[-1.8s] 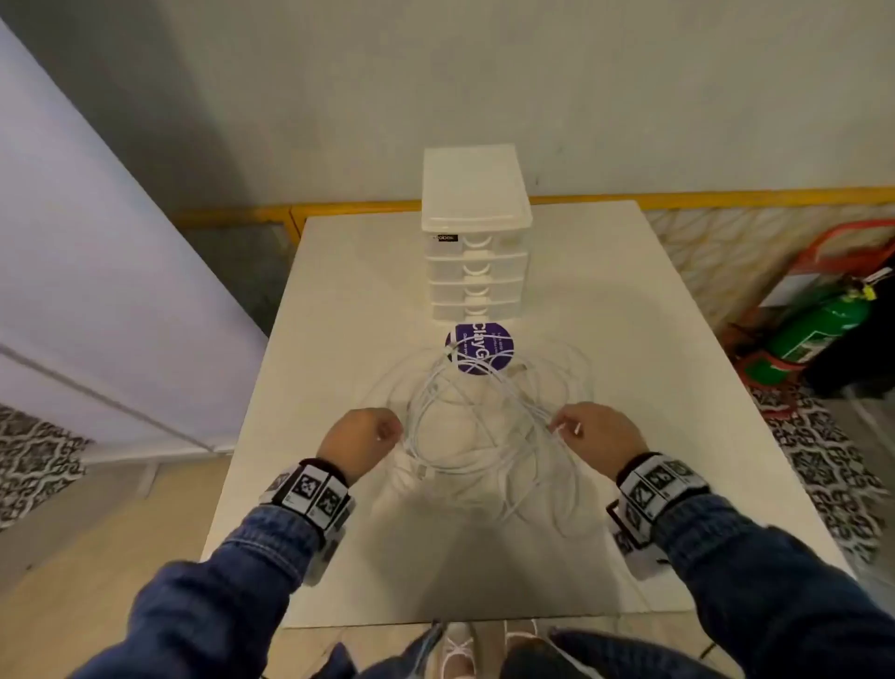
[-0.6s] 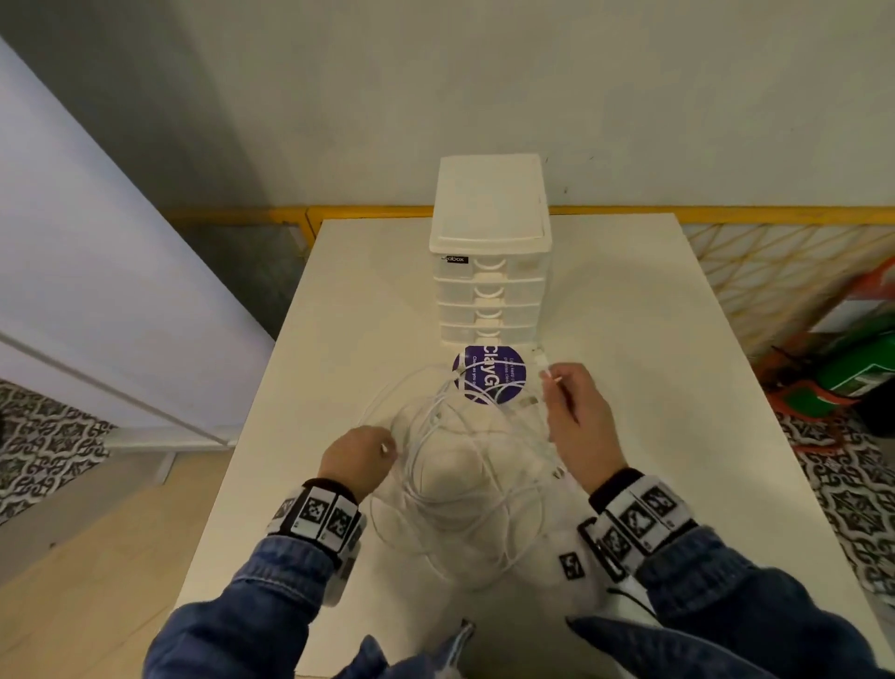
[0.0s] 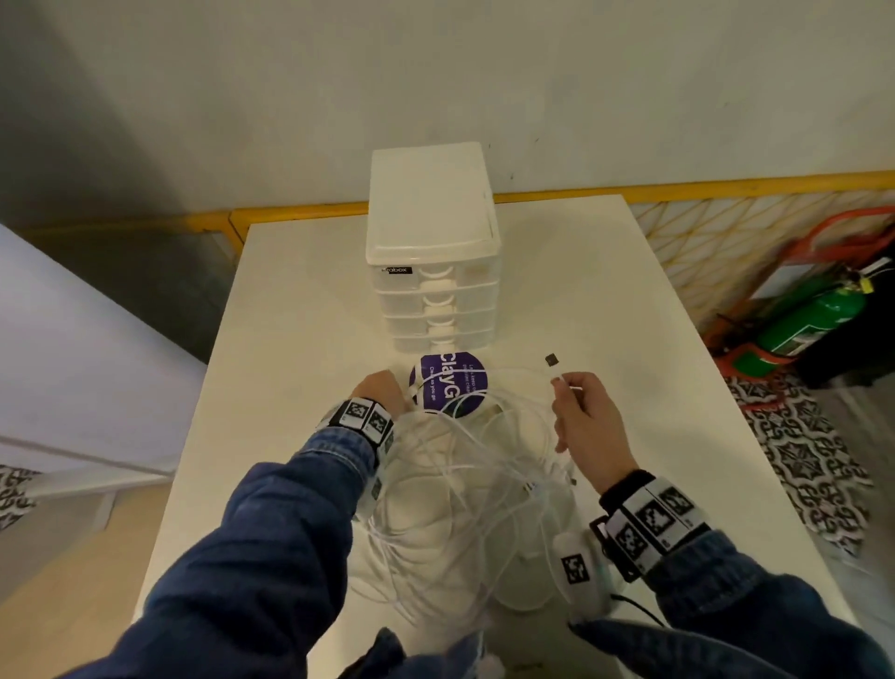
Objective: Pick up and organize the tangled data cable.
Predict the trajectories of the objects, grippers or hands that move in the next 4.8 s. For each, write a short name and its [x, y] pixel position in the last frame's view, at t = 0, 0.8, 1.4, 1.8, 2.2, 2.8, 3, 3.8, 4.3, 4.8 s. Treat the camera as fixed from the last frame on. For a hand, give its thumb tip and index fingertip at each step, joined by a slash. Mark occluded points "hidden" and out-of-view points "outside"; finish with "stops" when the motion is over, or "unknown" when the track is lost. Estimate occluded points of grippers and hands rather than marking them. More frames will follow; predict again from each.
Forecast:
tangled white USB cables: [461, 490] [436, 505] [448, 490] [466, 503] [469, 501] [436, 499] [433, 495] [437, 492] [418, 482] [444, 502]
left hand: [410, 402]/[397, 401] [380, 386]/[370, 390] [375, 332]/[387, 341] [475, 384]/[465, 366] [390, 341]/[401, 354] [284, 317]/[306, 332] [311, 322]/[332, 337] [329, 306]/[344, 321] [201, 301]/[217, 308] [376, 320]/[396, 319]
right hand: [558, 382]/[554, 385] [484, 419]/[488, 405] [482, 383]/[494, 379] [480, 364]/[493, 351] [570, 404]/[578, 397] [560, 435]/[556, 432] [549, 440]/[536, 429] [540, 456]/[527, 436] [645, 422]/[628, 411] [536, 351]/[536, 373]

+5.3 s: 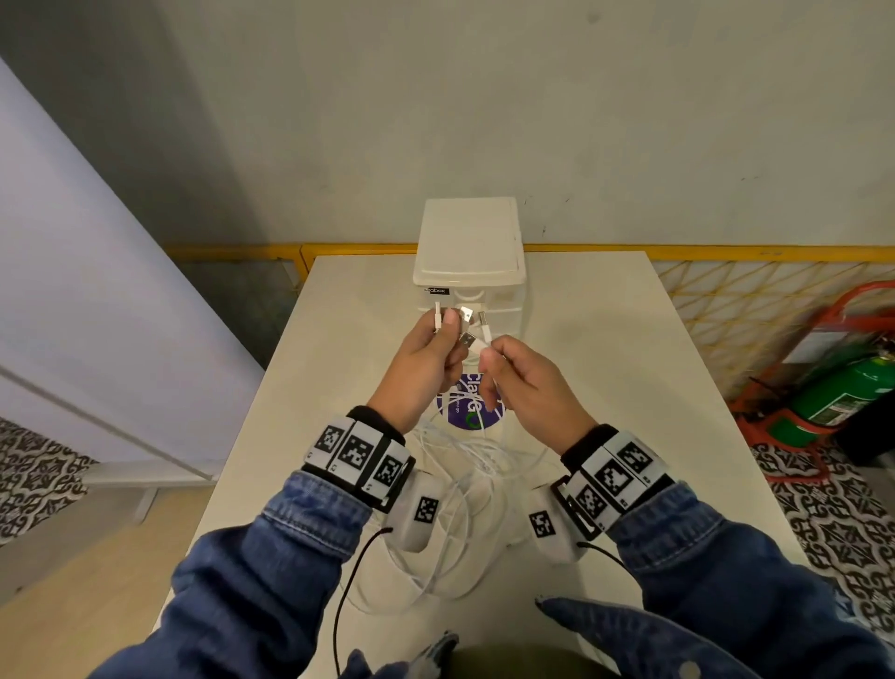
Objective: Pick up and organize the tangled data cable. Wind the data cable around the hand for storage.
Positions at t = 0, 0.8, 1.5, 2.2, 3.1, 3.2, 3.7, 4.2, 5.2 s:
tangled white USB cables: [461, 469] [470, 463] [469, 464] [459, 461] [454, 450] [455, 442] [451, 441] [490, 402] [491, 405]
left hand: [453, 307]/[471, 324] [477, 325]/[488, 346] [491, 324]/[494, 342] [455, 296]/[449, 266] [451, 279]/[432, 325] [439, 264]/[423, 313] [364, 239]/[360, 293] [285, 250]/[299, 302] [267, 247]/[281, 302]
right hand: [485, 352]/[485, 376] [477, 352]/[474, 389] [478, 353]/[456, 347] [474, 357]/[471, 381] [510, 381]/[496, 380] [502, 394]/[505, 388] [478, 405]/[473, 408] [612, 424]/[599, 416] [607, 423]/[594, 435]

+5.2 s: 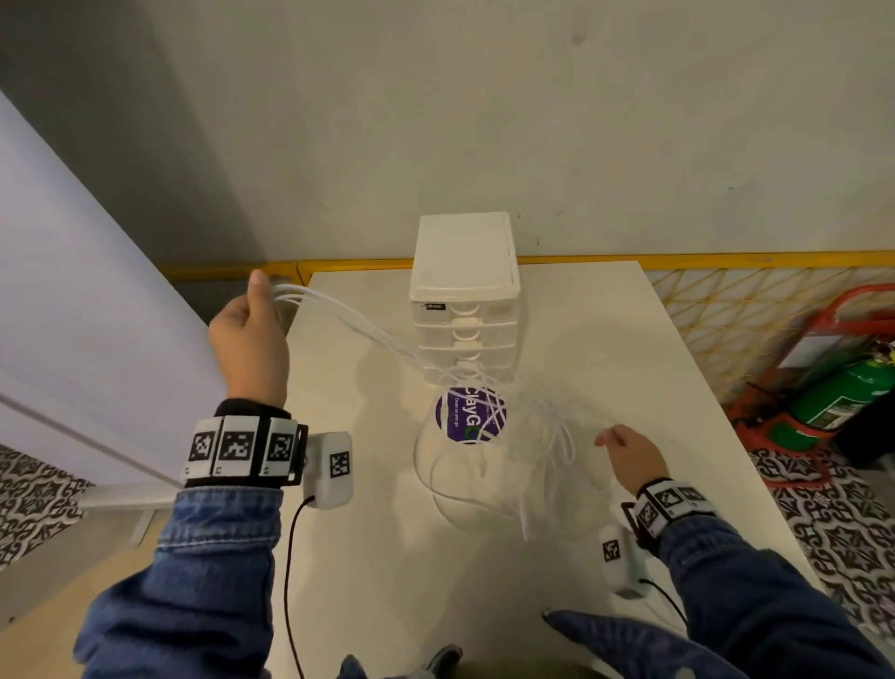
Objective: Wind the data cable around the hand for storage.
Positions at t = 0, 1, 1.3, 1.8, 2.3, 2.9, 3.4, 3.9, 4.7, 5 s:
tangled white USB cables: [489, 420] [473, 450] [483, 441] [500, 441] [476, 442] [478, 455] [480, 444] [483, 453] [462, 450] [467, 453]
left hand: [264, 270]/[278, 324] [426, 360]/[421, 399] [450, 363]/[466, 392] [458, 328]/[462, 371] [401, 308]/[423, 330] [379, 305]/[408, 334] [428, 305]/[422, 356] [482, 338]/[482, 373] [245, 247]/[279, 259] [424, 324]/[415, 363]
right hand: [606, 434]/[594, 446] [486, 372]/[484, 389] [500, 334]/[496, 344] [496, 318]/[485, 303] [461, 374]/[463, 352] [432, 396]/[430, 372] [454, 355]/[493, 277] [487, 339]/[467, 336] [452, 411]/[437, 401] [466, 374]/[449, 378]

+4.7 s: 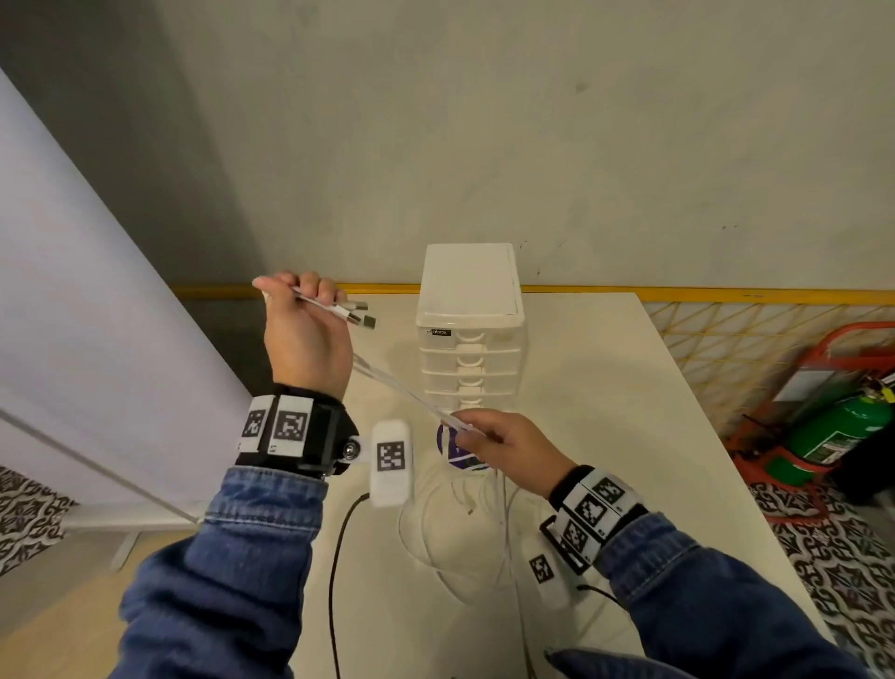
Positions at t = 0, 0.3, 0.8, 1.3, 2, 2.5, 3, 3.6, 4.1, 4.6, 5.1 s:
tangled white USB cables: [468, 476] [473, 480] [475, 478] [471, 458] [479, 446] [469, 469] [480, 462] [514, 457] [476, 463] [459, 450] [475, 447]
left hand: [265, 272]/[298, 284] [433, 350]/[424, 388] [443, 345]/[424, 379] [414, 352]/[392, 382] [316, 356]/[324, 383] [398, 345]/[392, 379] [409, 318]/[406, 355] [430, 334]/[434, 367] [409, 342]/[420, 369] [352, 356]/[359, 384] [320, 394]/[322, 420]
right hand: [457, 437]/[443, 426] [473, 400]/[457, 404] [492, 449]/[479, 425] [502, 421]/[507, 437] [635, 411]/[632, 411] [577, 429]/[615, 421] [485, 441]/[477, 412] [579, 427]/[561, 389] [468, 538]/[486, 510] [461, 449]/[493, 479] [616, 395]/[617, 430]

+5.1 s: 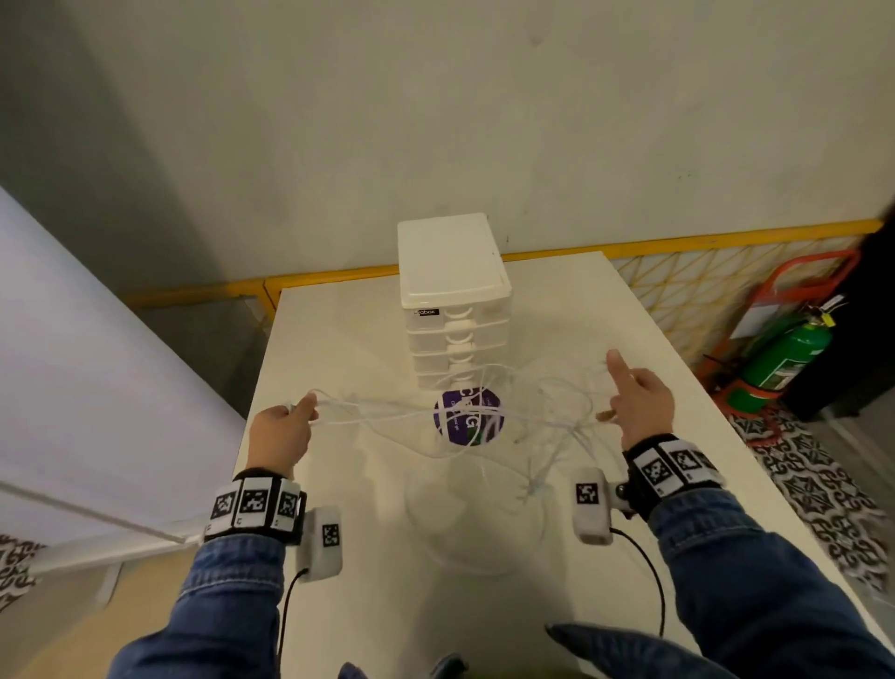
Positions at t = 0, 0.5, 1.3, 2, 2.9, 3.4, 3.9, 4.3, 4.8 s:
tangled white USB cables: [482, 423] [501, 432] [529, 444] [504, 428] [516, 414] [495, 381] [490, 387] [521, 390] [492, 398]
left hand: [313, 392]/[320, 419] [425, 342]/[428, 376] [511, 351]/[501, 401] [271, 258]/[304, 253] [444, 337]/[436, 366] [336, 322]/[350, 348] [296, 319]/[316, 347] [426, 301]/[431, 339] [301, 302]/[316, 327]
right hand: [612, 353]/[616, 386] [519, 371]/[536, 330] [502, 357]/[494, 366] [495, 420]/[498, 439] [529, 392]/[520, 368] [607, 358]/[595, 375] [625, 382]/[617, 399] [586, 359]/[585, 322] [559, 382]/[551, 386]

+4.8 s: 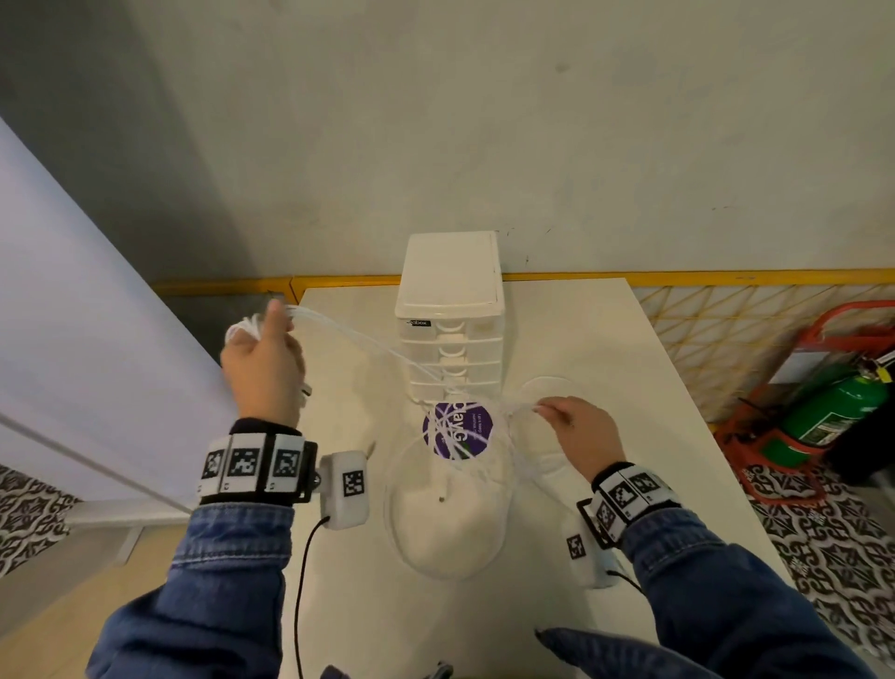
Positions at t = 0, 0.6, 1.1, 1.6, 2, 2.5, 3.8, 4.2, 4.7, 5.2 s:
tangled white USB cables: [461, 413] [457, 426] [444, 432] [454, 414] [457, 418] [454, 415] [464, 452] [461, 456] [482, 447] [476, 433]
left hand: [279, 302]/[290, 325] [304, 297]/[313, 327] [271, 277]/[290, 310] [401, 351]/[399, 379] [435, 406]/[398, 423] [341, 381]/[328, 409] [454, 379]/[412, 398] [460, 355]/[431, 386] [462, 308]/[467, 356] [391, 257]/[390, 308]
right hand: [541, 406]/[535, 409] [595, 436]/[579, 415] [475, 448]/[471, 437] [480, 410]/[479, 417] [487, 402]/[482, 402] [605, 408]/[611, 417] [476, 380]/[485, 336] [470, 371]/[465, 380] [472, 372]/[471, 400] [439, 425]/[443, 443]

